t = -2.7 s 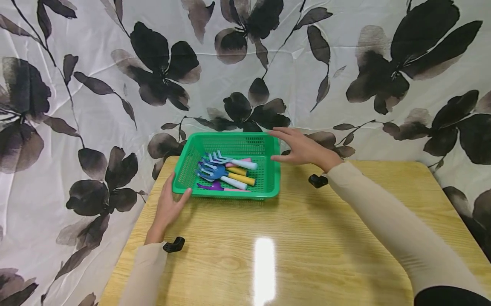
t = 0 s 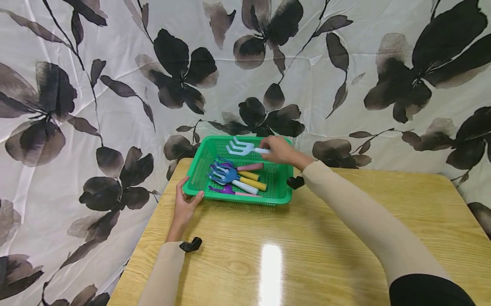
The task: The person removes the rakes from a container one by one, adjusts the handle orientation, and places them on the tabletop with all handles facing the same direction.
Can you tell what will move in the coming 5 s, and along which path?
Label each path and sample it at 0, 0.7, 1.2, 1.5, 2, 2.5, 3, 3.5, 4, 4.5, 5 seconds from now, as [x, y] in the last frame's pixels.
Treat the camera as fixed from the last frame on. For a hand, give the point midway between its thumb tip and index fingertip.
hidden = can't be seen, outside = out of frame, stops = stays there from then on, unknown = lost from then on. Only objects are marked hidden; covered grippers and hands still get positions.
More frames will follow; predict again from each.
light blue hand rake: [257, 150] [309, 153] [366, 174] [396, 187] [417, 198] [414, 199] [411, 199] stops
right hand: [267, 153] [322, 157] [378, 179] [405, 192] [427, 204] [423, 204] [421, 204] [421, 202] [412, 174] [367, 161] [321, 143]

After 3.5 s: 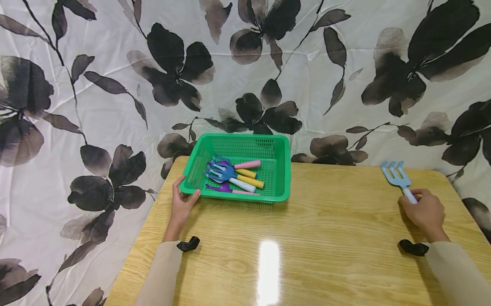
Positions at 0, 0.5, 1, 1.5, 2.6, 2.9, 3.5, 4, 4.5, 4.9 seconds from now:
right hand: [416, 195] [408, 168] [365, 156] [319, 138] [247, 158] [247, 170] [247, 178] [249, 179] [248, 179] [249, 171]

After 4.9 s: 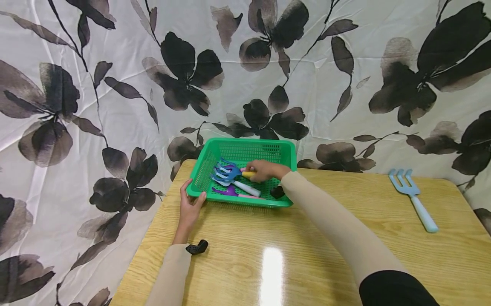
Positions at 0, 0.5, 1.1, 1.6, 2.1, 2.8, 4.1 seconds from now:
blue rake with yellow handle: [243, 173] [244, 166] [258, 152] [284, 146] [324, 155] [379, 178] [386, 198]
right hand: [254, 176] [254, 169] [269, 155] [297, 151] [337, 161] [390, 185] [397, 205]

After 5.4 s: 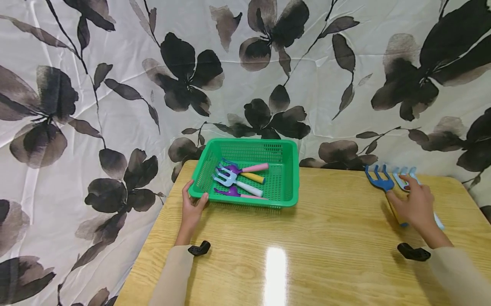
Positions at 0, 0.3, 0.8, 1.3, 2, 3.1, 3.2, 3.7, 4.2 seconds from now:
light blue hand rake: [239, 184] [239, 184] [239, 184] [239, 184] [239, 184] [239, 184] [239, 184] [241, 178] [246, 163]
right hand: [402, 183] [387, 167] [346, 149] [299, 144] [258, 152] [245, 185] [246, 186] [249, 181] [255, 167]

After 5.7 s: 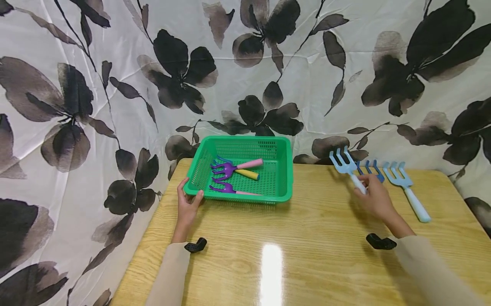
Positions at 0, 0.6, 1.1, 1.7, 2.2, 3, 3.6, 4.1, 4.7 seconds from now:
right hand: [364, 182] [363, 190] [361, 189] [361, 181] [350, 144] [278, 133] [246, 146] [244, 160] [248, 170]

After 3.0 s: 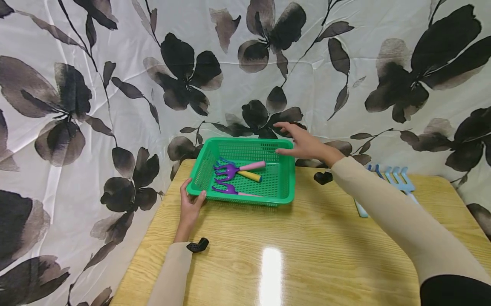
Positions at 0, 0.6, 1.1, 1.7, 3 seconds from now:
purple rake with pink handle: [240, 169] [240, 169] [240, 169] [240, 171] [266, 152]
right hand: [281, 138] [249, 149] [247, 163] [250, 172] [281, 154]

